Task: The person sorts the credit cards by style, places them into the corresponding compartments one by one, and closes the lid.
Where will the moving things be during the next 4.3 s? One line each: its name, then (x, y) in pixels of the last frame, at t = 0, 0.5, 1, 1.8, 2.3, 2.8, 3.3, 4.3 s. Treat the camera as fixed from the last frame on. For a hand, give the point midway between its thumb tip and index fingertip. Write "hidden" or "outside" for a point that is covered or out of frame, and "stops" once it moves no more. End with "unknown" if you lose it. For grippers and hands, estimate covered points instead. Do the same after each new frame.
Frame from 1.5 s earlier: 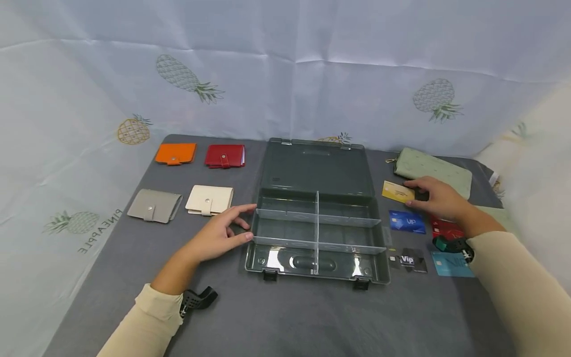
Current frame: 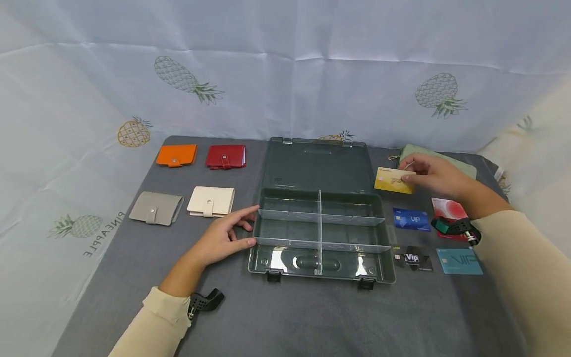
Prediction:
gold credit card: (394, 180) (349, 191) (304, 193) (290, 208) stops
right hand: (403, 173) (357, 184) (310, 187) (296, 202) (298, 198) (344, 202) (402, 212) (409, 220)

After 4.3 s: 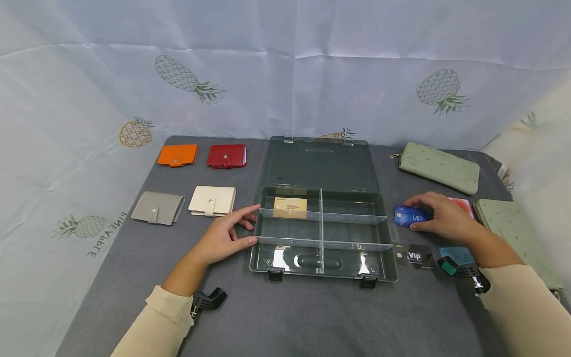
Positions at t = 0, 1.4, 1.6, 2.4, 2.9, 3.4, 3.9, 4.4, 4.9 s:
dark blue VIP card: (412, 217) (382, 199) (368, 203) (350, 212) stops
white and pink card: (461, 205) (461, 205) (461, 205) (461, 205) (461, 205) (461, 205) (461, 205) (447, 207) (439, 206)
right hand: (411, 218) (385, 189) (371, 191) (351, 206) (352, 207) (393, 199) (442, 198) (447, 203) (440, 205)

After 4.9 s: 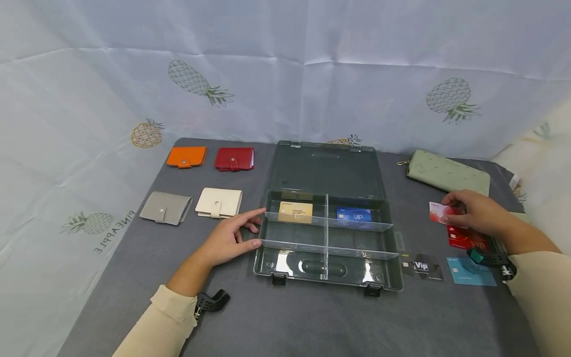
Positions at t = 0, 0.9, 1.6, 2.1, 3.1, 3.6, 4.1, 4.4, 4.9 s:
white and pink card: (447, 214) (420, 211) (337, 219) (300, 230) (296, 237) stops
right hand: (448, 214) (425, 201) (340, 211) (299, 222) (304, 230) (353, 229) (426, 235) (461, 239) (468, 241)

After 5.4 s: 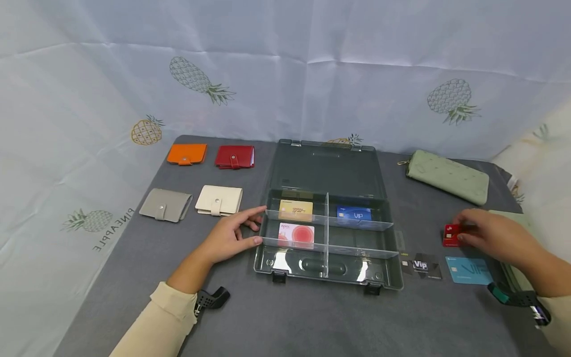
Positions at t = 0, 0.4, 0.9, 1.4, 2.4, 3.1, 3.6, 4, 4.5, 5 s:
red VIP card: (458, 236) (444, 230) (388, 226) (351, 240) stops
black VIP card: (421, 265) (421, 265) (421, 265) (421, 265) (421, 265) (421, 266) (425, 264) (426, 261) (414, 244) (343, 247)
right hand: (461, 236) (449, 226) (393, 219) (354, 236) (397, 245) (428, 268) (432, 266) (439, 257) (427, 240) (352, 242)

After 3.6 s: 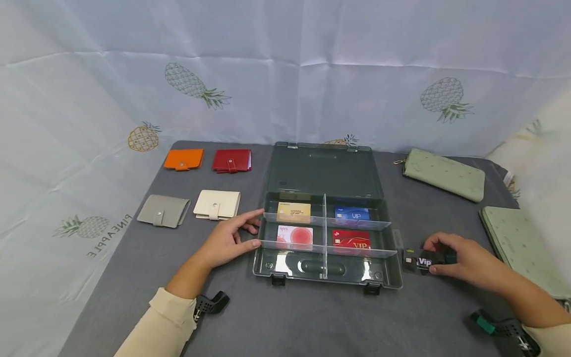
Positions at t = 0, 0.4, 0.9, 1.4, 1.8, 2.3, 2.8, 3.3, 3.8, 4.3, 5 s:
black VIP card: (424, 262) (425, 258) (411, 242) (341, 246) (302, 258) (292, 264) stops
light blue VIP card: (451, 259) (451, 259) (451, 259) (451, 259) (451, 259) (451, 259) (451, 259) (451, 259) (451, 259) (470, 262) (471, 269)
right hand: (431, 263) (437, 254) (425, 237) (350, 241) (308, 253) (297, 262) (328, 257) (401, 255) (464, 266) (471, 273) (472, 266)

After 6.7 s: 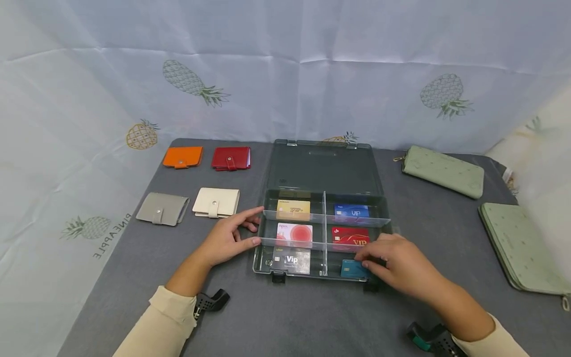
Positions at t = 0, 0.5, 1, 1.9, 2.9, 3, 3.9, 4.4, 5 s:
translucent gray compartment box with lid: (325, 217) (325, 217) (324, 216) (327, 206) stops
left hand: (260, 226) (260, 223) (270, 178) (262, 169) (264, 205) (261, 209) (285, 242) (370, 258) (373, 253)
right hand: (361, 266) (376, 245) (386, 184) (398, 186) (397, 211) (393, 209) (287, 232) (374, 250) (378, 248)

